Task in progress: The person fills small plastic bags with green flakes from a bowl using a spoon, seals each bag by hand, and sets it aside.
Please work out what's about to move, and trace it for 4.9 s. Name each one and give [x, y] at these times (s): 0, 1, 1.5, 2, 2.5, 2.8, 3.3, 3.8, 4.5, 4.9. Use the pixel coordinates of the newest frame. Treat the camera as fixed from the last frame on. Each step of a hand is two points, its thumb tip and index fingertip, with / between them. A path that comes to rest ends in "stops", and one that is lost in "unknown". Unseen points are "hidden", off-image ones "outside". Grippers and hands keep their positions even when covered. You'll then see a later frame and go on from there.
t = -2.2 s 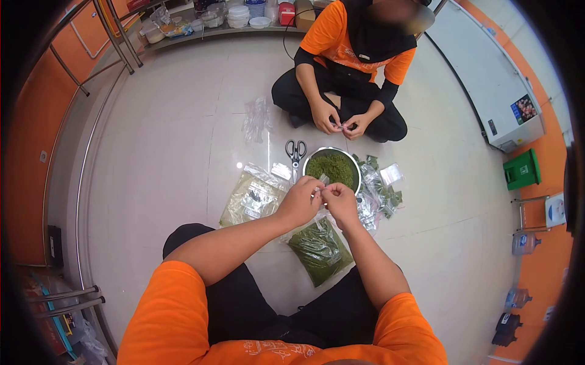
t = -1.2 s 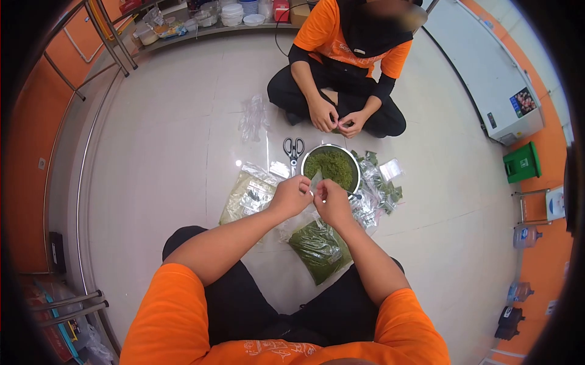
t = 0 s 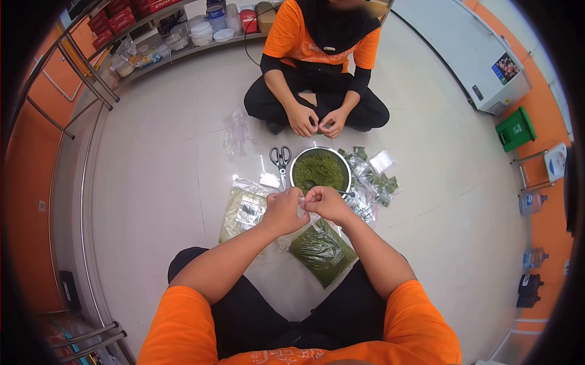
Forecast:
black spoon: [346, 193] [324, 187] [323, 186] [318, 178] [320, 175] [320, 182] [319, 181] [321, 183] [348, 166] [356, 175]
small clear zip bag: [303, 205] [285, 197] [283, 197] [282, 198] [282, 197] [283, 197] [282, 198] [284, 198] [308, 175] [323, 175]
left hand: [306, 216]/[299, 198] [290, 207]/[276, 195] [287, 205]/[274, 194] [286, 207]/[272, 196] [286, 206]/[273, 195] [287, 207]/[275, 196] [285, 208]/[272, 197] [288, 208]/[276, 197] [314, 182]/[304, 171] [330, 183]/[322, 167]
right hand: [303, 207]/[306, 203] [339, 197]/[345, 192] [341, 193]/[352, 194] [326, 173]/[325, 173] [322, 179]/[322, 177] [323, 180]/[325, 180] [326, 179]/[322, 180] [339, 185]/[333, 186] [370, 173]/[363, 173] [378, 178]/[371, 177]

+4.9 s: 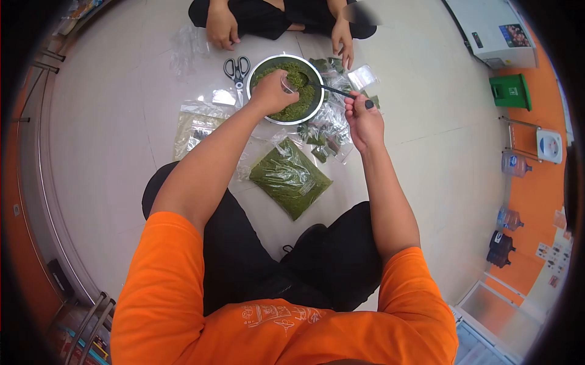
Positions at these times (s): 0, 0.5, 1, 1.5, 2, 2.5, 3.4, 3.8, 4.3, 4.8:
black spoon: [331, 89] [318, 90] [325, 86] [294, 101] stops
small clear zip bag: [288, 87] [287, 81] [277, 80] [258, 120] [224, 129] hidden hidden hidden hidden hidden
small clear zip bag: hidden hidden hidden hidden hidden [201, 135] [237, 102] [254, 111] [257, 115] [257, 114]
left hand: [297, 97]/[286, 77] [298, 87]/[287, 68] [292, 86]/[279, 73] [264, 135]/[257, 112] [184, 129]/[172, 111] [173, 129]/[167, 118] [236, 114]/[236, 115] [253, 119]/[252, 124] [255, 121]/[252, 121] [253, 116]/[246, 117]
right hand: [361, 94]/[351, 93] [339, 102]/[334, 96] [345, 93]/[342, 90] [259, 123]/[260, 113] [229, 122]/[231, 119] [196, 128]/[201, 124] [238, 116]/[246, 116] [258, 126]/[263, 126] [259, 128]/[266, 129] [264, 121]/[272, 123]

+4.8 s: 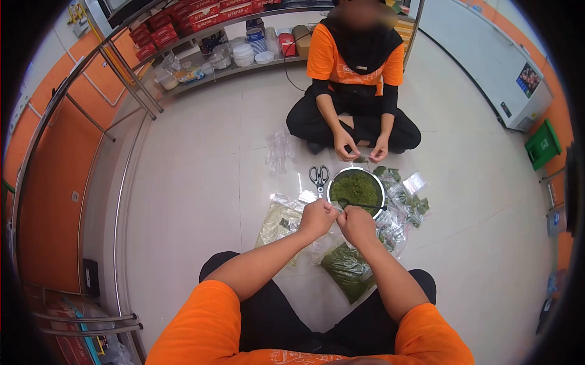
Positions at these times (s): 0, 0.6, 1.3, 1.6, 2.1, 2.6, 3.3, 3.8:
small clear zip bag: [338, 210] [343, 216] [341, 211] [346, 214] [343, 223] [344, 218] [330, 211] [314, 199]
left hand: [335, 211]/[329, 211] [338, 220]/[336, 212] [339, 216]/[333, 203] [345, 228]/[344, 197] [344, 233]/[342, 210] [344, 226]/[338, 213] [333, 216]/[327, 211] [318, 204]/[311, 202]
right hand: [343, 215]/[348, 217] [350, 216]/[350, 212] [348, 213]/[349, 207] [354, 213]/[356, 207] [344, 220]/[348, 214] [350, 213]/[353, 211] [368, 211]/[375, 211] [378, 207]/[393, 206]

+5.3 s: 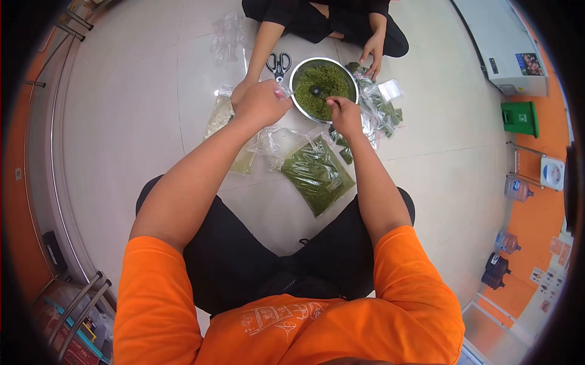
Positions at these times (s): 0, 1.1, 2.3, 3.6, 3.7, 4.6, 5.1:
black spoon: [324, 98] [339, 96] [365, 92] hidden hidden [316, 99] [316, 99]
small clear zip bag: [282, 92] [289, 93] [332, 80] [317, 99] [305, 101] [279, 116] hidden
small clear zip bag: hidden hidden hidden hidden hidden [240, 126] [296, 107]
left hand: [287, 102]/[276, 98] [297, 103]/[287, 95] [344, 92]/[333, 83] [303, 113]/[306, 77] [279, 92]/[271, 62] [218, 95]/[209, 79] [297, 108]/[292, 110]
right hand: [331, 102]/[330, 100] [364, 105]/[357, 105] [391, 108]/[387, 105] [330, 107]/[329, 106] [316, 106]/[316, 106] [245, 120]/[247, 121] [297, 108]/[299, 108]

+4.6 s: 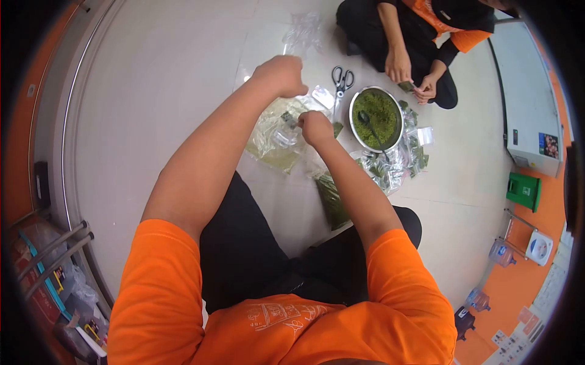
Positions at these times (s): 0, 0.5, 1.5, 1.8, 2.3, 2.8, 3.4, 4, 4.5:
black spoon: [373, 133] [373, 133] [373, 133] [373, 133] [373, 133] [373, 133] [373, 133] [376, 131] [383, 123]
small clear zip bag: [296, 125] [370, 133] [394, 131] [393, 136] [392, 138] [395, 141] [382, 143] [366, 121] [359, 114]
left hand: [302, 91]/[294, 71] [373, 135]/[365, 134] [390, 137]/[381, 133] [389, 141]/[380, 135] [384, 143]/[379, 131] [390, 156]/[404, 131] [383, 152]/[382, 140] [369, 131]/[363, 119] [363, 125]/[354, 113]
right hand: [304, 122]/[304, 123] [371, 134]/[370, 135] [396, 144]/[399, 145] [399, 146]/[400, 144] [400, 149]/[405, 141] [396, 146]/[398, 141] [387, 148]/[385, 143] [392, 149]/[404, 145] [398, 132]/[395, 133]

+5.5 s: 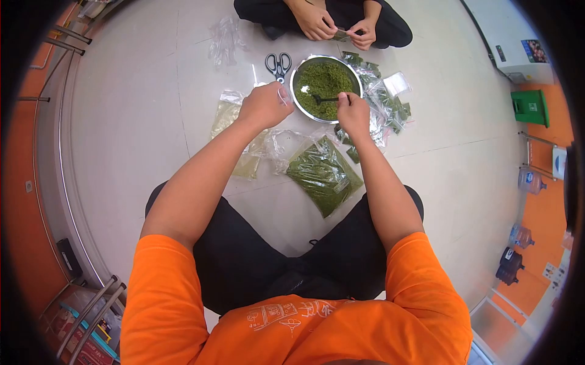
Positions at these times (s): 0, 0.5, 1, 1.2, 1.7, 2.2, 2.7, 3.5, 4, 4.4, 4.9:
black spoon: [329, 99] [338, 100] [364, 88] [371, 93] [364, 88] [350, 98] [325, 101] stops
small clear zip bag: [284, 96] [286, 96] [327, 84] [342, 81] [349, 79] [337, 75] [310, 110] [232, 136] [232, 136] [232, 136] hidden
left hand: [288, 105]/[280, 97] [288, 107]/[281, 98] [326, 94]/[316, 87] [342, 92]/[329, 87] [348, 87]/[336, 77] [340, 81]/[329, 71] [306, 129]/[300, 102] [213, 119]/[203, 107] [223, 116]/[211, 107] [223, 114]/[211, 109] [227, 114]/[217, 107]
right hand: [342, 95]/[340, 99] [363, 105]/[356, 105] [393, 104]/[384, 103] [403, 107]/[393, 105] [396, 108]/[391, 104] [376, 111]/[375, 110] [317, 115]/[318, 115] [263, 102]/[264, 97] [248, 154]/[244, 148] [236, 152]/[241, 139] [249, 141]/[250, 139]

